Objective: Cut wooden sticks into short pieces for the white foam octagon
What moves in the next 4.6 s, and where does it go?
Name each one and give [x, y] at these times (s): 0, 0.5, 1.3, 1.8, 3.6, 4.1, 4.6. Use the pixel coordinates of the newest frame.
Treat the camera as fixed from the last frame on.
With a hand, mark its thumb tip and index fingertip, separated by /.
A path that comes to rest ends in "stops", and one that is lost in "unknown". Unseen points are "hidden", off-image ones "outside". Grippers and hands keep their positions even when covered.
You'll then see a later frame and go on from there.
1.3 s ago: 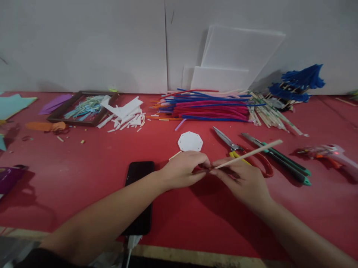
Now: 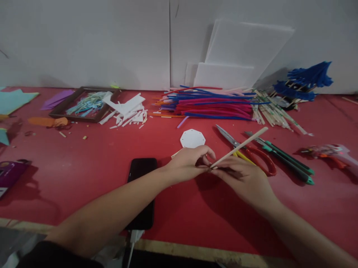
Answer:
long wooden stick: [238, 148] [237, 156] [229, 147] [237, 160] [234, 152] [225, 136] [235, 149]
scissors with yellow and red handles: [238, 146] [238, 146] [238, 146] [238, 146] [255, 180] [256, 182] hidden
left hand: [208, 170]/[213, 162] [207, 172]/[216, 158] [207, 173]/[214, 159] [206, 172]/[208, 164] [206, 172]/[208, 164] [209, 176]/[206, 169] [207, 175]/[206, 166]
right hand: [212, 168]/[210, 168] [213, 167]/[209, 170] [232, 160]/[230, 153] unknown

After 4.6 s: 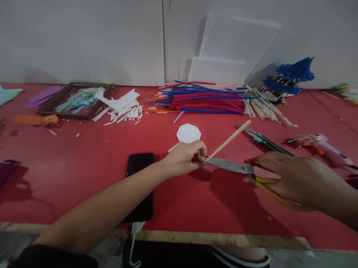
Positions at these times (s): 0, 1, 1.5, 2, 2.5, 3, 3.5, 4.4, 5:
long wooden stick: [228, 141] [236, 157] [234, 151] [231, 150] [232, 147] [232, 141] [235, 142] [260, 89] [269, 110]
scissors with yellow and red handles: hidden hidden [241, 170] [239, 169] [237, 168] [238, 168] [238, 168] [246, 132] [243, 147]
left hand: [203, 167]/[202, 158] [202, 166]/[202, 160] [204, 167]/[202, 159] [205, 168]/[202, 159] [204, 167]/[201, 159] [205, 167]/[202, 158] [205, 168]/[202, 159] [188, 153]/[194, 150] [203, 153]/[203, 158]

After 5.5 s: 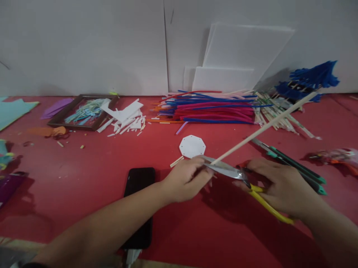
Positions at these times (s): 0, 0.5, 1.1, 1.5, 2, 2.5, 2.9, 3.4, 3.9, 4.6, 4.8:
long wooden stick: [262, 130] [256, 125] [280, 149] [281, 150] [293, 159] [290, 156] [290, 154] [286, 144] [292, 153] [291, 155] [289, 155]
scissors with yellow and red handles: [242, 176] [235, 173] [233, 178] [233, 180] [233, 181] [233, 181] [233, 181] [231, 174] [235, 177] stops
left hand: [213, 170]/[213, 181] [208, 160]/[203, 166] [214, 175]/[211, 179] [211, 178]/[218, 184] [208, 180]/[212, 193] [208, 184]/[212, 194] [209, 180]/[216, 192] [208, 170]/[213, 171] [206, 173]/[213, 175] [206, 177]/[214, 178] [213, 179]/[215, 177]
right hand: [239, 177]/[247, 180] [223, 181]/[242, 184] [221, 186]/[238, 184] [223, 185]/[237, 186] [223, 183]/[234, 182] [221, 186]/[230, 179] [225, 186]/[234, 184] [221, 181]/[233, 180] [223, 183]/[239, 182] [230, 184]/[244, 185] [227, 183]/[244, 184]

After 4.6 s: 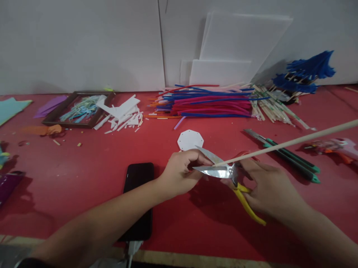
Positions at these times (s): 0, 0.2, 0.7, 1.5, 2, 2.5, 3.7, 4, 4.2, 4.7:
long wooden stick: [284, 144] [283, 144] [284, 154] [285, 160] [284, 150] [283, 145] [284, 149] [285, 155] [286, 160] [287, 157]
left hand: [203, 170]/[211, 170] [210, 172]/[211, 170] [218, 172]/[214, 173] [217, 175]/[215, 178] [215, 175]/[214, 176] [200, 168]/[212, 169] [210, 171]/[214, 173] [213, 173]/[217, 178] [212, 176]/[220, 179] [214, 173]/[217, 174]
right hand: [226, 176]/[240, 176] [224, 176]/[240, 175] [225, 177]/[236, 171] [227, 178]/[240, 179] [225, 177]/[240, 179] [221, 175]/[235, 172] [227, 174]/[237, 172] [232, 175]/[241, 174] [238, 176]/[245, 177] [230, 178]/[245, 177]

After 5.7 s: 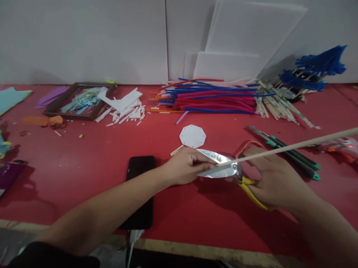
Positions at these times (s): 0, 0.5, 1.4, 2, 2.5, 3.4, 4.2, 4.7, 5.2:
long wooden stick: [288, 148] [287, 148] [286, 149] [284, 148] [281, 122] [234, 115] [281, 148] [278, 151] [282, 151]
scissors with yellow and red handles: [237, 168] [238, 171] [237, 171] [235, 170] [231, 159] [237, 139] stops
left hand: [214, 167]/[219, 170] [214, 170]/[221, 172] [214, 170]/[218, 173] [214, 168]/[218, 170] [208, 162]/[214, 165] [200, 143]/[202, 149] [198, 156]/[199, 155] [192, 155]/[195, 158] [152, 113]/[154, 101]
right hand: [235, 172]/[243, 169] [233, 175]/[238, 166] [230, 177]/[234, 168] [235, 174]/[238, 168] [220, 177]/[231, 159] [238, 151]/[245, 151] [270, 137]/[263, 149] [265, 141]/[258, 153] [266, 142]/[259, 152]

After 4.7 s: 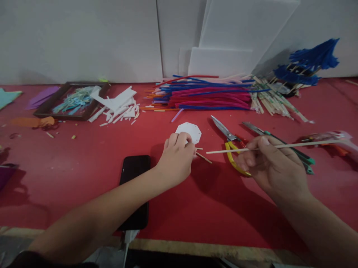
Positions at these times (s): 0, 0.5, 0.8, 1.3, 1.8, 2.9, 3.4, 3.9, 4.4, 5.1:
long wooden stick: [271, 147] [275, 146] [275, 147] [269, 150] [238, 146] [238, 167] [239, 170] [240, 168] [238, 169] [275, 121]
left hand: [188, 153]/[191, 156] [146, 111]/[147, 99] [142, 112]/[142, 96] [212, 168]/[211, 172] [200, 154]/[200, 156] [200, 165]/[197, 166] [200, 167]/[197, 168] [193, 172]/[196, 173] [204, 169]/[204, 176] [203, 153]/[208, 154]
right hand: [258, 137]/[252, 150] [259, 138]/[253, 148] [258, 138]/[251, 149] [250, 146]/[243, 157] [230, 164]/[226, 168] [214, 164]/[209, 165] [214, 164]/[210, 166] [214, 170]/[209, 172] [215, 169]/[210, 171] [237, 144]/[231, 143]

